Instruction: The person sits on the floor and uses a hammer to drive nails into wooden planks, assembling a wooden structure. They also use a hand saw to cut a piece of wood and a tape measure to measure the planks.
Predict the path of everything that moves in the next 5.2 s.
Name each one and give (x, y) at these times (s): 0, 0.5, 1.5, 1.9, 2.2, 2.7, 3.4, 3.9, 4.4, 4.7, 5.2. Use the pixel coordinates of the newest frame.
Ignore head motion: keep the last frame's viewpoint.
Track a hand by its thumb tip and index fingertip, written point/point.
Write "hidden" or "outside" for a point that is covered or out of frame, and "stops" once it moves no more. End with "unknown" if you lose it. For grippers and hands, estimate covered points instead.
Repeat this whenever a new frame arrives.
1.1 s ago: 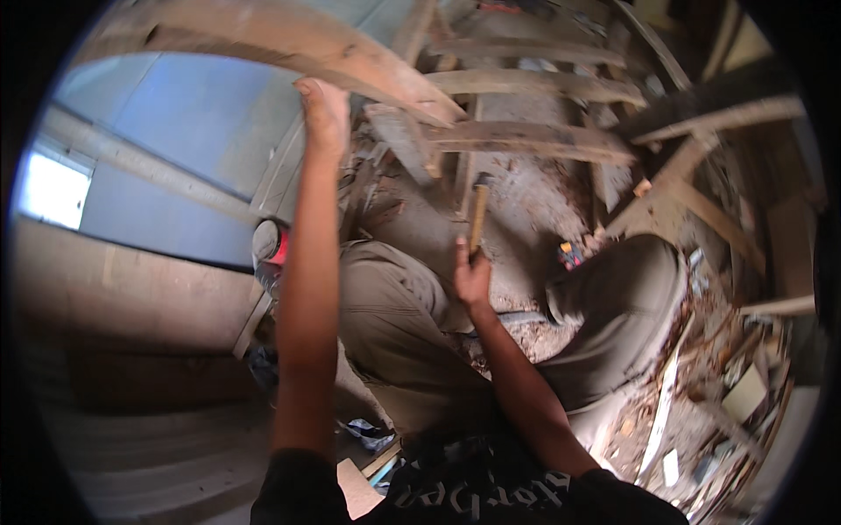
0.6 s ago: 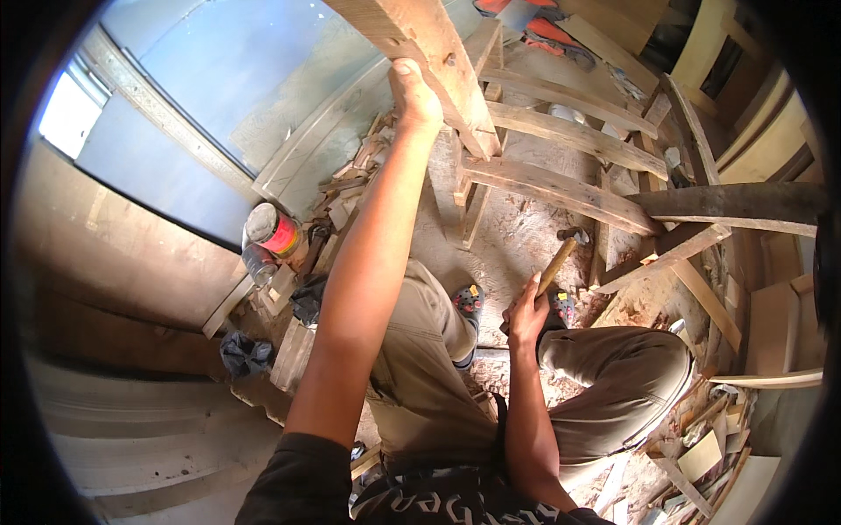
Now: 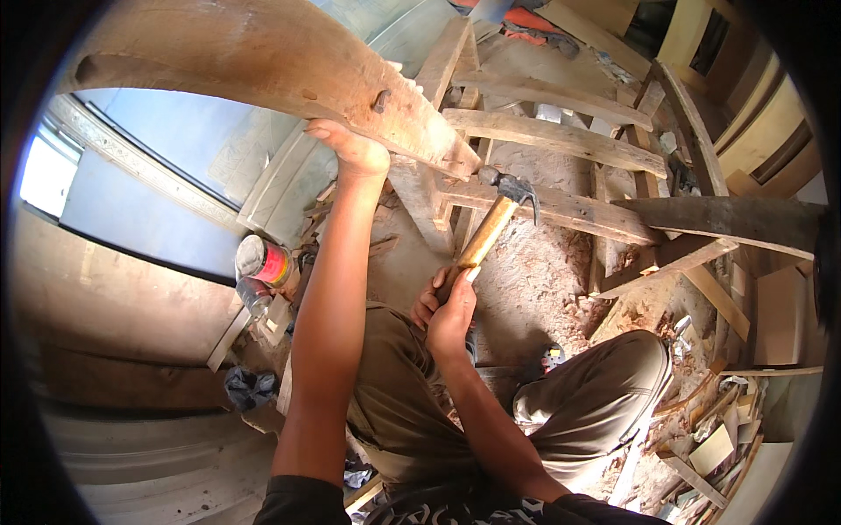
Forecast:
claw hammer with wooden handle: (489, 228) (479, 221) (485, 228) (485, 227) (475, 218) (489, 219) (519, 239) (511, 245) (508, 249) (467, 216) (462, 225)
left hand: (287, 140)/(360, 57) (271, 152)/(339, 65) (257, 162)/(322, 70) (255, 164)/(320, 68) (258, 163)/(317, 72) (252, 165)/(328, 71) (271, 151)/(300, 73) (367, 141)/(383, 105) (391, 138)/(385, 92) (344, 149)/(373, 94) (385, 168)/(381, 113)
right hand: (472, 268)/(437, 283) (472, 262)/(440, 279) (469, 266)/(435, 285) (481, 266)/(445, 284) (471, 262)/(438, 282) (488, 267)/(450, 285) (510, 271)/(467, 280) (498, 276)/(467, 285) (486, 288)/(452, 294) (457, 262)/(425, 274) (466, 263)/(418, 279)

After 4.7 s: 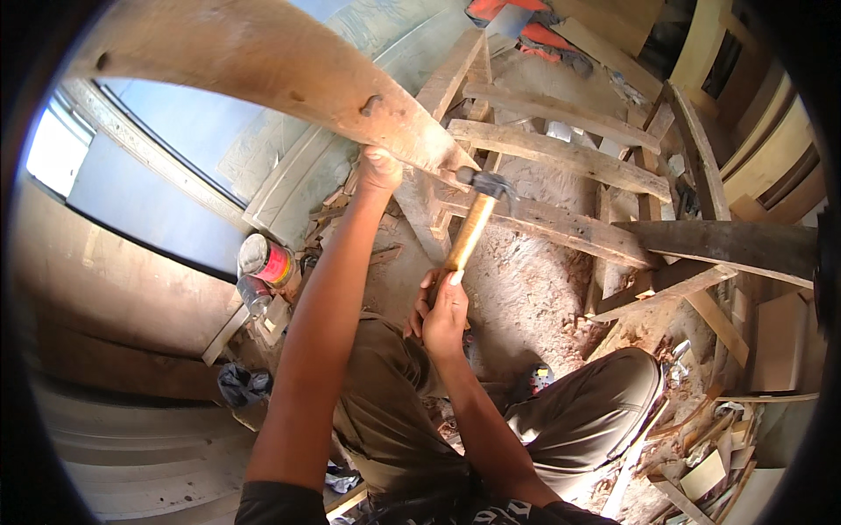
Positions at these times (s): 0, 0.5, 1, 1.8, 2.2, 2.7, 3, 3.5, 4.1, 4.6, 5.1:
claw hammer with wooden handle: (472, 230) (466, 238) (495, 240) (504, 247) (506, 259) (523, 281) (508, 263) (464, 243) (461, 238) (572, 258) (476, 248)
left hand: (353, 153)/(387, 100) (393, 176)/(394, 120) (389, 166)/(388, 131) (386, 154)/(383, 134) (390, 151)/(387, 132) (380, 152)/(381, 139) (389, 150)/(389, 135) (375, 147)/(376, 132) (401, 150)/(395, 124) (388, 152)/(388, 129) (374, 156)/(373, 124)
right hand: (458, 275)/(426, 285) (468, 277)/(419, 289) (493, 280)/(445, 296) (498, 290)/(446, 302) (490, 294)/(438, 306) (494, 303)/(442, 299) (497, 293)/(440, 298) (466, 280)/(420, 303) (480, 281)/(438, 292) (557, 290)/(502, 291) (469, 283)/(419, 294)

